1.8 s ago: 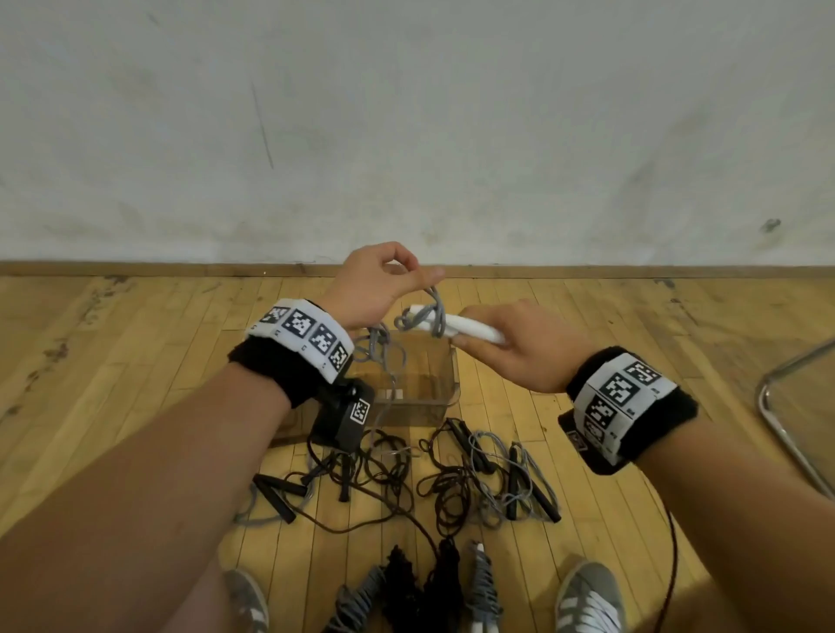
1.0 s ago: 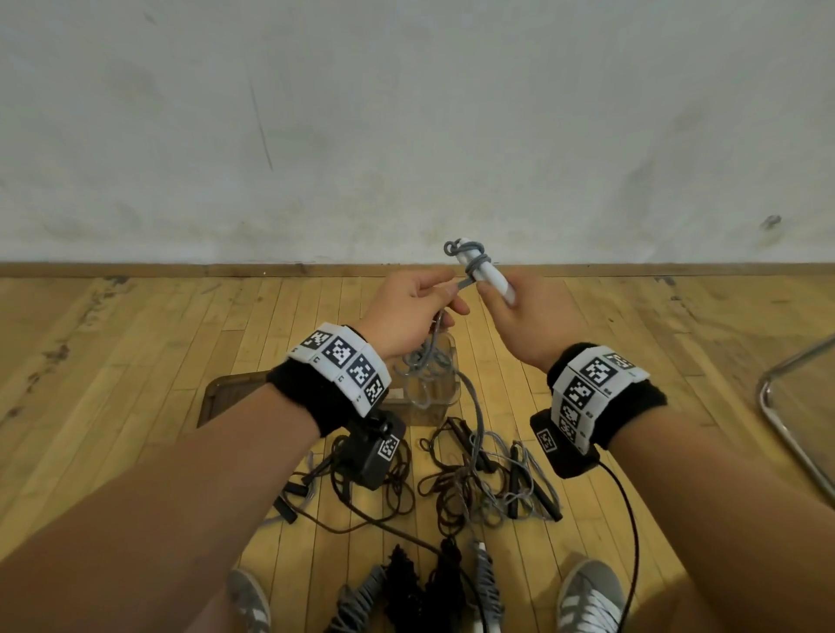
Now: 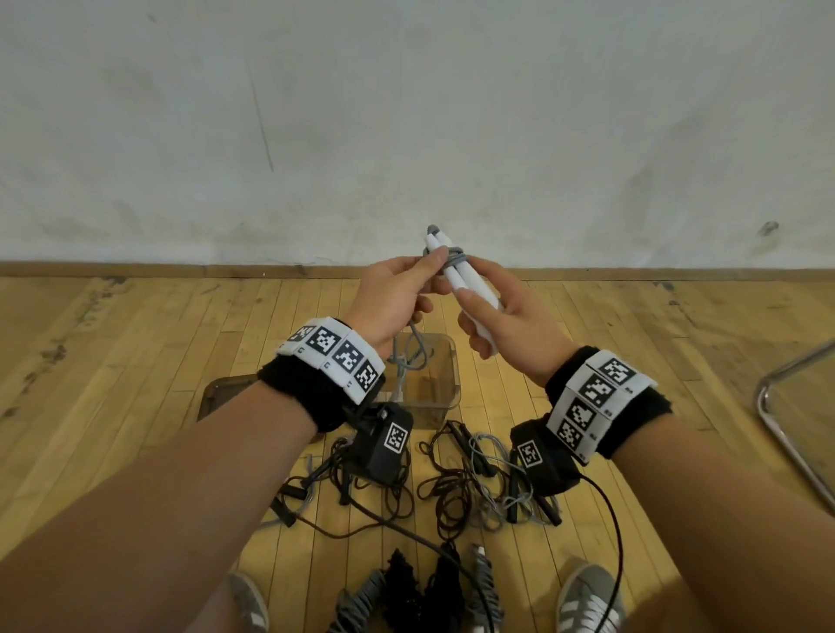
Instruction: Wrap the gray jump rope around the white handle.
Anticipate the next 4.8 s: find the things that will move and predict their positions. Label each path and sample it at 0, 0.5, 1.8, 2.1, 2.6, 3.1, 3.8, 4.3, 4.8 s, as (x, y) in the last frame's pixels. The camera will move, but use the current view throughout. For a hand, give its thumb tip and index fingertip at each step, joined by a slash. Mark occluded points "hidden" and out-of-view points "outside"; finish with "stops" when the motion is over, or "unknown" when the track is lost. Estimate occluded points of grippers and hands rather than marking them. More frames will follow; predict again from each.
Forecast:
gray jump rope with white handles: (459, 271) (488, 264) (465, 265) (465, 271) (445, 283) (455, 291) (470, 272) (451, 264) (457, 273)
left hand: (440, 250)/(446, 269) (441, 282)/(450, 279) (443, 267)/(447, 276) (439, 271)/(443, 279) (447, 259)/(443, 292) (444, 269)/(446, 297) (439, 278)/(446, 276) (447, 261)/(452, 278) (450, 249)/(444, 273)
right hand: (460, 289)/(456, 259) (491, 283)/(492, 246) (469, 292)/(469, 257) (469, 292)/(469, 258) (455, 305)/(459, 259) (437, 312)/(433, 292) (466, 298)/(477, 255) (473, 284)/(462, 248) (448, 307)/(446, 283)

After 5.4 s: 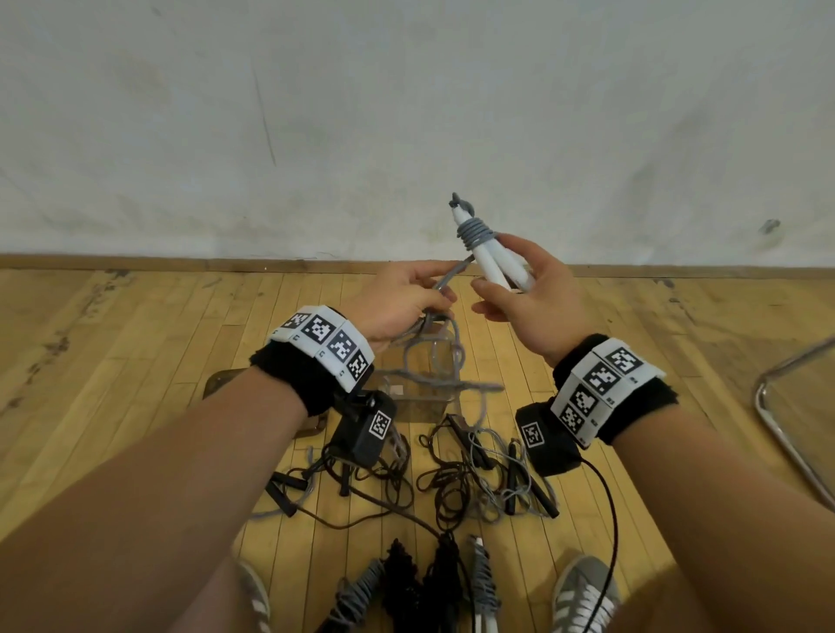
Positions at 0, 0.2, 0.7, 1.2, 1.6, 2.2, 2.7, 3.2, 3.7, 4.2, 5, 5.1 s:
gray jump rope with white handles: (487, 247) (493, 251) (469, 255) (449, 263) (464, 258) (489, 254) (469, 244) (457, 256) (465, 259) (471, 251) (457, 258) (467, 257)
left hand: (447, 304)/(468, 267) (437, 306)/(463, 283) (444, 261)/(453, 278) (452, 249)/(450, 277) (453, 255)/(453, 282) (441, 269)/(458, 275) (447, 283)/(462, 272) (463, 263)/(468, 276) (458, 276)/(461, 273) (463, 283)/(464, 266) (459, 261)/(466, 281) (463, 283)/(467, 282)
right hand: (476, 282)/(491, 237) (487, 284)/(501, 239) (493, 269)/(485, 239) (450, 302)/(460, 236) (455, 301)/(464, 256) (486, 288)/(498, 249) (489, 264)/(491, 236) (458, 291)/(474, 246) (462, 297)/(471, 249) (492, 262)/(483, 240) (457, 299)/(468, 253) (464, 294)/(474, 249)

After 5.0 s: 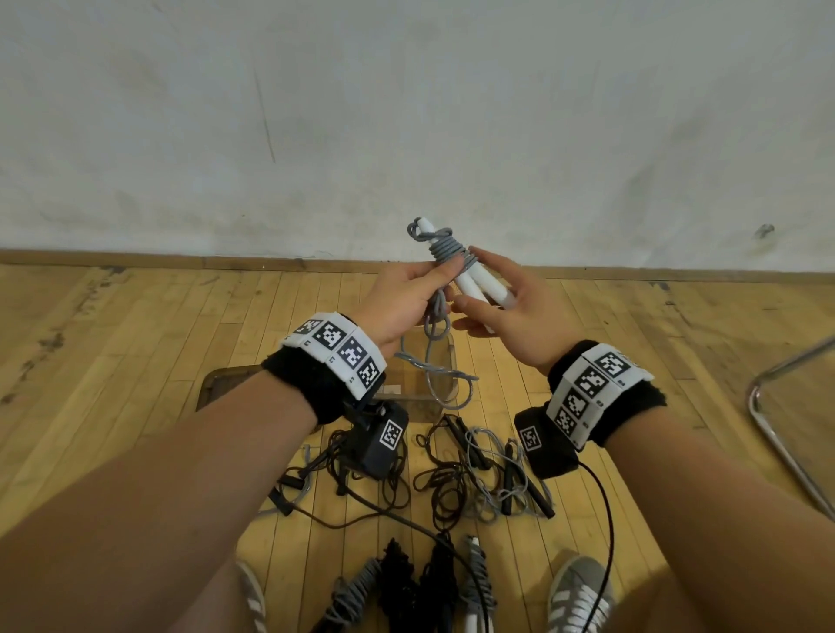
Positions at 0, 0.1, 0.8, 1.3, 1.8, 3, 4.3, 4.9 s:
gray jump rope with white handles: (458, 258) (468, 257) (477, 250) (440, 254) (462, 259) (462, 259) (465, 248) (441, 244)
left hand: (460, 262)/(467, 281) (464, 283)/(468, 283) (462, 274)/(467, 270) (454, 251)/(455, 271) (450, 271)/(460, 278) (443, 271)/(450, 282) (454, 272)/(461, 281) (453, 244)/(457, 279)
right hand: (457, 299)/(468, 254) (465, 294)/(475, 250) (480, 282)/(489, 231) (461, 285)/(450, 239) (464, 303)/(470, 258) (471, 290)/(479, 248) (480, 280)/(486, 232) (474, 274)/(464, 241)

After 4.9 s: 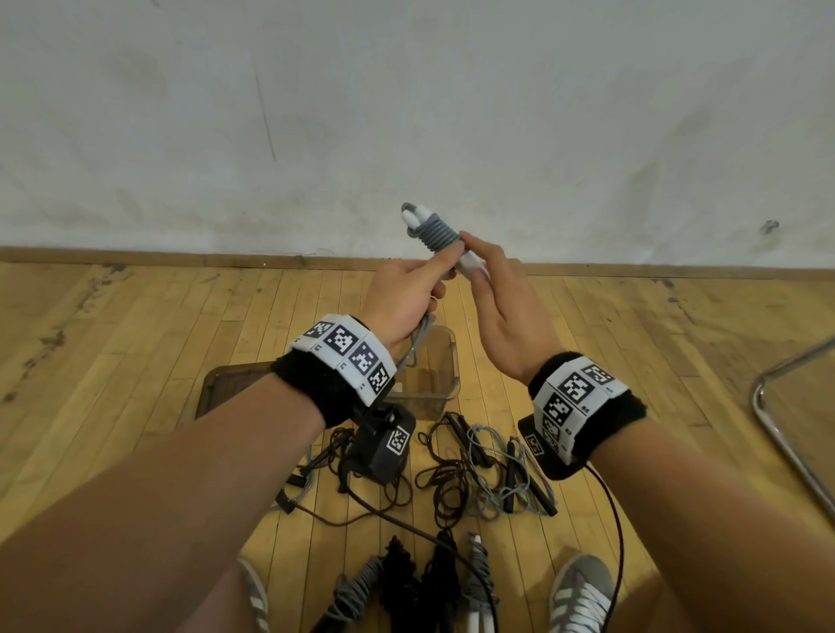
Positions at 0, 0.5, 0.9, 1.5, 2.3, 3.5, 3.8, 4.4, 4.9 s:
gray jump rope with white handles: (444, 240) (453, 254) (472, 239) (483, 231) (491, 238) (466, 242) (470, 241) (478, 241) (467, 243)
left hand: (455, 241)/(459, 276) (457, 250)/(463, 284) (475, 289)/(476, 273) (446, 288)/(462, 293) (435, 314)/(479, 295) (456, 237)/(465, 270) (455, 250)/(466, 271) (455, 277)/(472, 282) (441, 292)/(470, 284)
right hand: (476, 271)/(467, 237) (467, 284)/(456, 263) (479, 280)/(494, 228) (488, 278)/(502, 224) (499, 279)/(512, 226) (462, 288)/(484, 246) (466, 283)/(486, 239) (504, 257)/(492, 227) (479, 277)/(493, 232)

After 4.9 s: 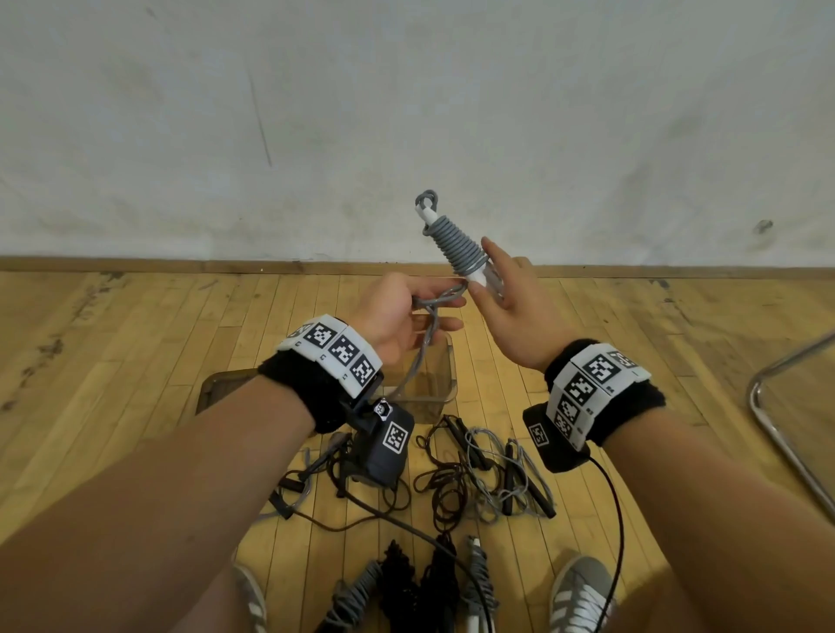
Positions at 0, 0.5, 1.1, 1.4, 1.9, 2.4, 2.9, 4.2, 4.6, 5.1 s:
gray jump rope with white handles: (459, 247) (465, 252) (462, 246) (454, 252) (451, 251) (443, 252) (442, 255) (454, 256) (464, 249) (443, 253)
left hand: (434, 295)/(463, 287) (469, 269)/(465, 284) (454, 257)/(459, 273) (449, 252)/(455, 278) (449, 268)/(452, 285) (456, 253)/(449, 270) (440, 265)/(442, 268) (457, 263)/(462, 272) (462, 270)/(436, 266) (448, 254)/(437, 260)
right hand: (472, 281)/(485, 236) (464, 295)/(486, 254) (457, 289)/(475, 240) (472, 272)/(464, 244) (457, 292)/(481, 240) (453, 288)/(471, 246) (451, 284)/(477, 243) (457, 294)/(458, 268) (472, 290)/(483, 252) (472, 278)/(462, 248)

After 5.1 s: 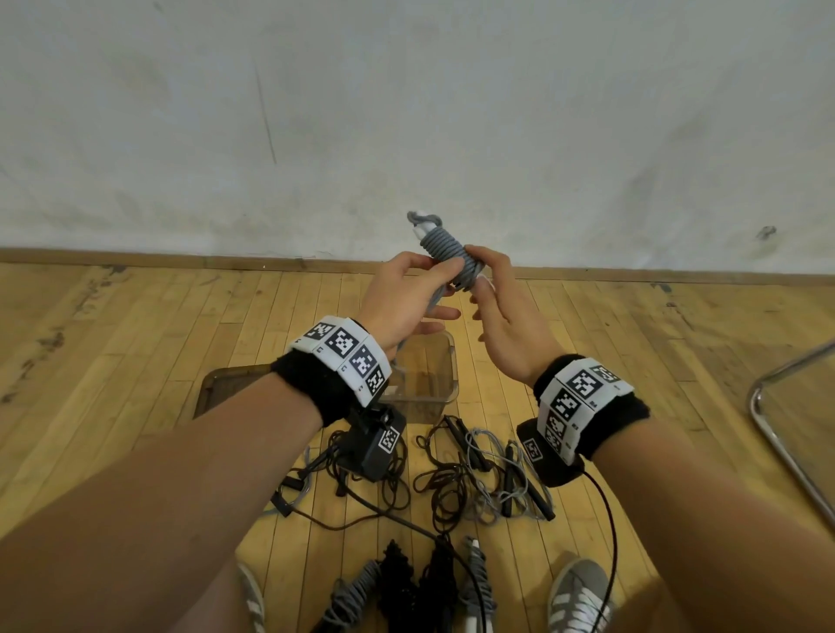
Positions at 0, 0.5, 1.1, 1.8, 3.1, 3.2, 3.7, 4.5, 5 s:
left hand: (455, 254)/(444, 261) (461, 259)/(456, 260) (448, 277)/(438, 280) (450, 247)/(442, 268) (457, 248)/(449, 268) (460, 247)/(449, 268) (459, 245)/(457, 255) (454, 251)/(449, 270) (457, 262)/(450, 269)
right hand: (479, 279)/(469, 249) (455, 298)/(457, 281) (461, 306)/(481, 250) (468, 279)/(471, 228) (473, 293)/(486, 241) (468, 298)/(481, 246) (488, 261)/(465, 268) (471, 284)/(488, 243) (477, 291)/(479, 251)

